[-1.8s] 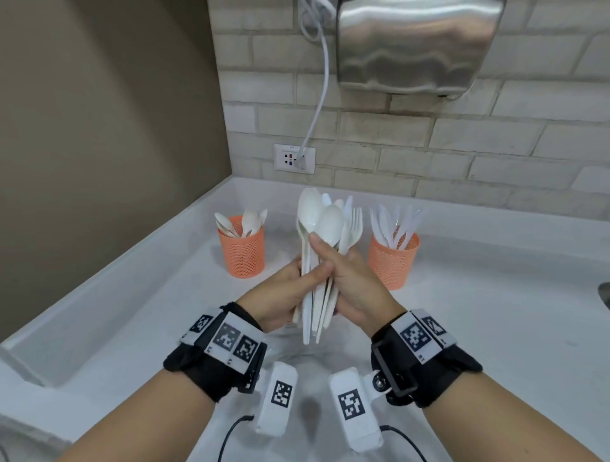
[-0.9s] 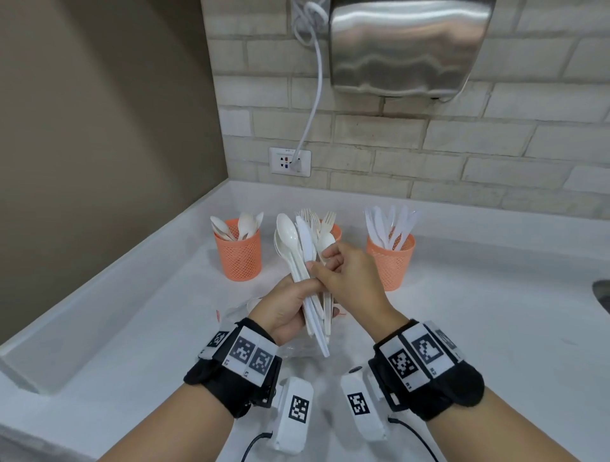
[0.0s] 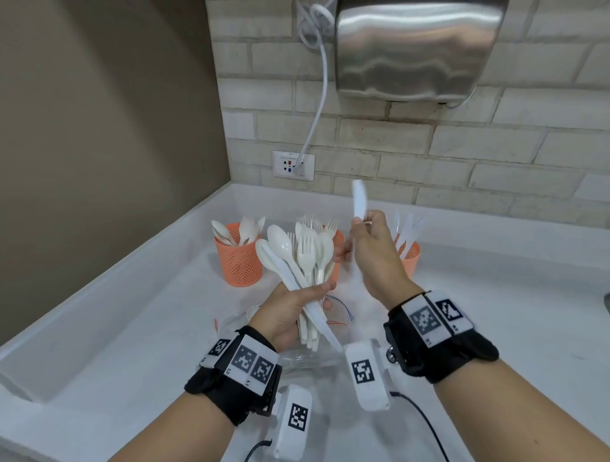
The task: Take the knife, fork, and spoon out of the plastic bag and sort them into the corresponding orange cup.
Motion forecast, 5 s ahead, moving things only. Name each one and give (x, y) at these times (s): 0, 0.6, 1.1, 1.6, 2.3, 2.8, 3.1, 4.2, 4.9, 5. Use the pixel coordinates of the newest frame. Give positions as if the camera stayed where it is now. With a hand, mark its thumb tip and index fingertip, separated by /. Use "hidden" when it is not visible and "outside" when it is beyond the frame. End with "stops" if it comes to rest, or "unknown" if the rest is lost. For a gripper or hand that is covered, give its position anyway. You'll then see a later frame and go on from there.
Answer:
bunch of white plastic cutlery: (303, 274) (305, 288) (296, 293) (288, 287) (299, 269) (308, 258) (307, 258) (310, 254) (297, 252) (298, 251)
white plastic knife: (359, 219) (366, 230) (362, 188) (309, 277) (376, 227) (399, 223) hidden hidden hidden hidden
white plastic knife: (300, 293) (297, 309) (291, 310) (297, 299) (360, 215) (396, 223) hidden hidden hidden hidden
left hand: (333, 286)/(332, 273) (331, 309)/(337, 303) (320, 303)/(323, 304) (292, 259)/(319, 267) (321, 266)/(324, 270) (334, 260)/(338, 257) (332, 256)/(336, 254) (333, 273)/(336, 252) (318, 241)/(327, 240) (318, 241)/(328, 239)
right hand: (355, 218)/(352, 222) (335, 222)/(342, 233) (348, 171)/(340, 165) (289, 306)/(294, 287) (361, 222)/(356, 217) (388, 216)/(396, 206) (382, 207)/(396, 197) (317, 224)/(305, 232) (330, 225)/(321, 229) (336, 217)/(328, 224)

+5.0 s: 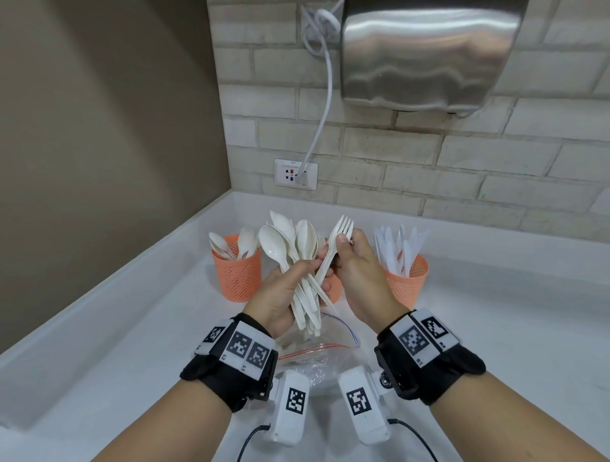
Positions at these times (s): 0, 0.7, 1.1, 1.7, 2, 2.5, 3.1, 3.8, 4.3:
bunch of white plastic cutlery: (298, 270) (297, 282) (298, 282) (296, 298) (286, 299) (258, 286) (257, 275) (261, 275) (262, 272)
small bunch of white plastic forks: (332, 251) (333, 266) (334, 275) (339, 237) (353, 228) (356, 210) (332, 231) hidden hidden
left hand: (320, 260)/(331, 256) (323, 292)/(331, 288) (322, 287)/(334, 281) (326, 318)/(336, 302) (318, 312)/(324, 303) (294, 288)/(296, 287) (279, 258)/(277, 270) (281, 270)/(289, 268) (284, 273)/(291, 253)
right hand: (340, 233)/(331, 241) (302, 258)/(307, 258) (320, 250)/(316, 262) (307, 251)/(313, 245) (322, 234)/(333, 235) (337, 189)/(342, 196) (319, 230)/(321, 232) (322, 210)/(324, 213) (273, 257)/(274, 257)

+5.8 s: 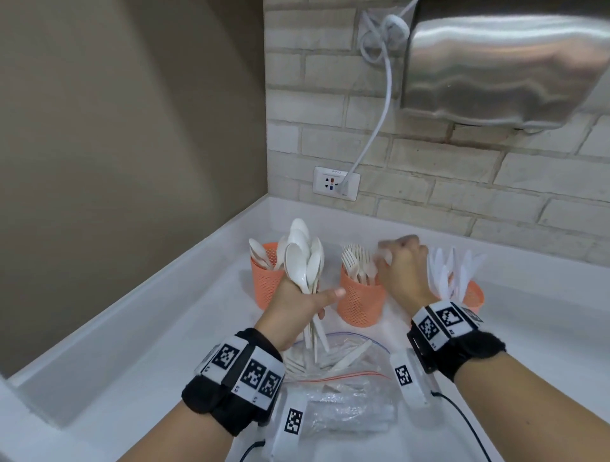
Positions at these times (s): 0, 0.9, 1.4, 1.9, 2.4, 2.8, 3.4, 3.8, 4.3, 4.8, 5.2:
bunch of white plastic cutlery: (305, 274) (337, 252) (306, 215) (273, 253) hidden hidden hidden hidden hidden hidden hidden
clear plastic zip bag: (335, 386) (335, 386) (335, 386) (335, 386) (335, 386) (315, 394) (321, 368) (309, 367) (310, 362) (310, 365) (315, 378)
bunch of white plastic cutlery: hidden hidden hidden hidden hidden hidden (313, 354) (304, 364) (303, 358) (319, 351) (353, 315)
left hand: (342, 292)/(327, 279) (324, 272)/(321, 245) (290, 277)/(255, 218) (296, 273)/(267, 221) (292, 266)/(284, 255) (291, 382)/(286, 370) (272, 330)/(303, 312) (272, 365)/(292, 299) (261, 343)/(281, 314) (264, 345)/(288, 317) (270, 357)/(272, 358)
right hand: (379, 257)/(379, 249) (318, 241)/(316, 247) (286, 211)/(291, 207) (266, 225)/(267, 233) (292, 261)/(289, 265) (343, 419)/(327, 375) (330, 382)/(345, 382) (309, 405)/(315, 355) (309, 380)/(313, 334) (327, 380)/(315, 347) (334, 341)/(337, 311)

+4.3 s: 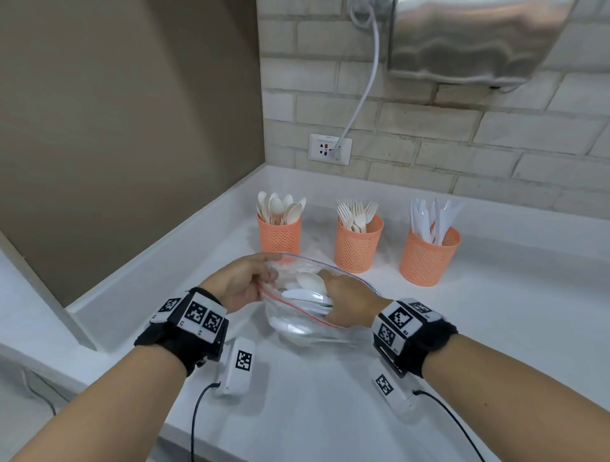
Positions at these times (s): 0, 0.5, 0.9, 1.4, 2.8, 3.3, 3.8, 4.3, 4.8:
clear plastic zip bag: (313, 303) (313, 304) (317, 316) (318, 322) (353, 314) stops
bunch of white plastic cutlery: (307, 293) (320, 285) (348, 252) (407, 208) (341, 233) (351, 225) (355, 224) (350, 223) (343, 224)
white plastic knife: hidden hidden hidden (414, 218) (410, 224) (443, 225) hidden hidden hidden
left hand: (272, 279)/(287, 258) (274, 282)/(293, 259) (279, 294)/(280, 296) (277, 291)/(271, 288) (365, 239)/(366, 240) (372, 220)/(384, 215) (386, 224)/(387, 227) (370, 233)/(387, 239) (367, 216)/(378, 225)
right hand: (313, 309)/(315, 275) (328, 307)/(317, 283) (333, 273)/(334, 249) (383, 208)/(385, 195) (406, 204)/(412, 213) (447, 221)/(443, 232) (377, 191)/(382, 197) (361, 202)/(363, 205) (367, 210)/(364, 212)

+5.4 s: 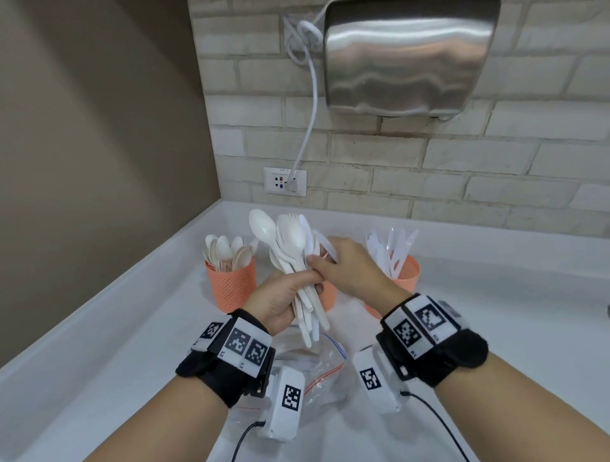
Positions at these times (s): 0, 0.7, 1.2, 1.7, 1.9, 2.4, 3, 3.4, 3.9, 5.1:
bunch of white plastic cutlery: (296, 267) (299, 270) (302, 270) (302, 269) (298, 272) (291, 279) (279, 272) (277, 273) (251, 268) (237, 257)
pair of white plastic knives: (318, 253) (352, 252) (397, 243) hidden hidden hidden hidden hidden hidden hidden
small bunch of white plastic forks: hidden (316, 268) (320, 269) (324, 269) (331, 266) (335, 268) (351, 250) (322, 251) (335, 207) (345, 198)
single white plastic fork: hidden hidden hidden hidden hidden (286, 277) (275, 271) (281, 271) (255, 265) (231, 266)
left hand: (324, 276)/(328, 265) (330, 272)/(334, 270) (329, 274)/(330, 276) (330, 271)/(337, 271) (324, 275)/(337, 275) (307, 288)/(325, 289) (305, 277)/(313, 275) (308, 279)/(315, 277) (283, 261)/(286, 269) (258, 250)/(267, 246)
right hand: (309, 257)/(318, 263) (347, 227)/(340, 233) (385, 236)/(380, 243) (322, 255)/(328, 268) (330, 248)/(324, 257) (306, 263)/(315, 273) (331, 227)/(330, 249) (302, 229)/(304, 249) (335, 181)/(325, 183) (330, 192)/(331, 188)

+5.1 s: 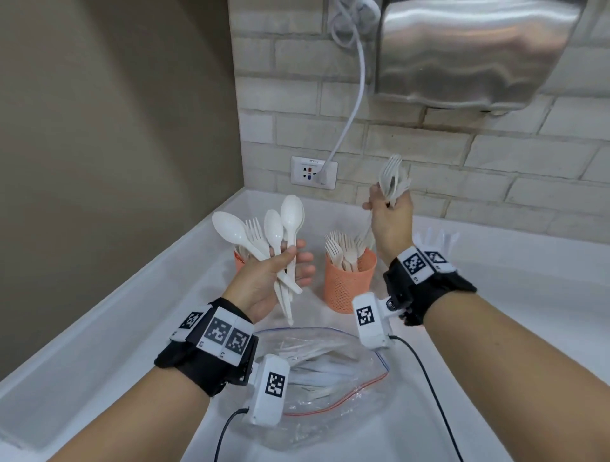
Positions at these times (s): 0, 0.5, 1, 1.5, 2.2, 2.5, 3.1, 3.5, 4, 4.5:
bunch of white plastic cutlery: (273, 251) (283, 256) (287, 260) (291, 269) (284, 254) (311, 233) (305, 200) (284, 217) (273, 245) hidden
small bunch of white plastic forks: (390, 195) (365, 240) hidden hidden hidden hidden hidden hidden hidden hidden
single white plastic fork: (268, 261) (280, 263) (283, 262) (335, 188) hidden hidden hidden hidden hidden hidden
left hand: (297, 246)/(307, 242) (309, 257)/(320, 243) (313, 270)/(329, 248) (320, 286)/(326, 276) (309, 264)/(310, 254) (323, 269)/(315, 236) (280, 252)/(265, 209) (271, 260)/(256, 220) (274, 243)/(254, 216) (263, 245)/(257, 242)
right hand: (374, 188)/(375, 183) (347, 222)/(356, 217) (339, 197)/(338, 187) (360, 153)/(353, 161) (304, 212)/(324, 184) (298, 215)/(305, 211) (292, 181)/(309, 173) (268, 205)/(281, 196) (282, 212)/(281, 199) (279, 229)/(276, 231)

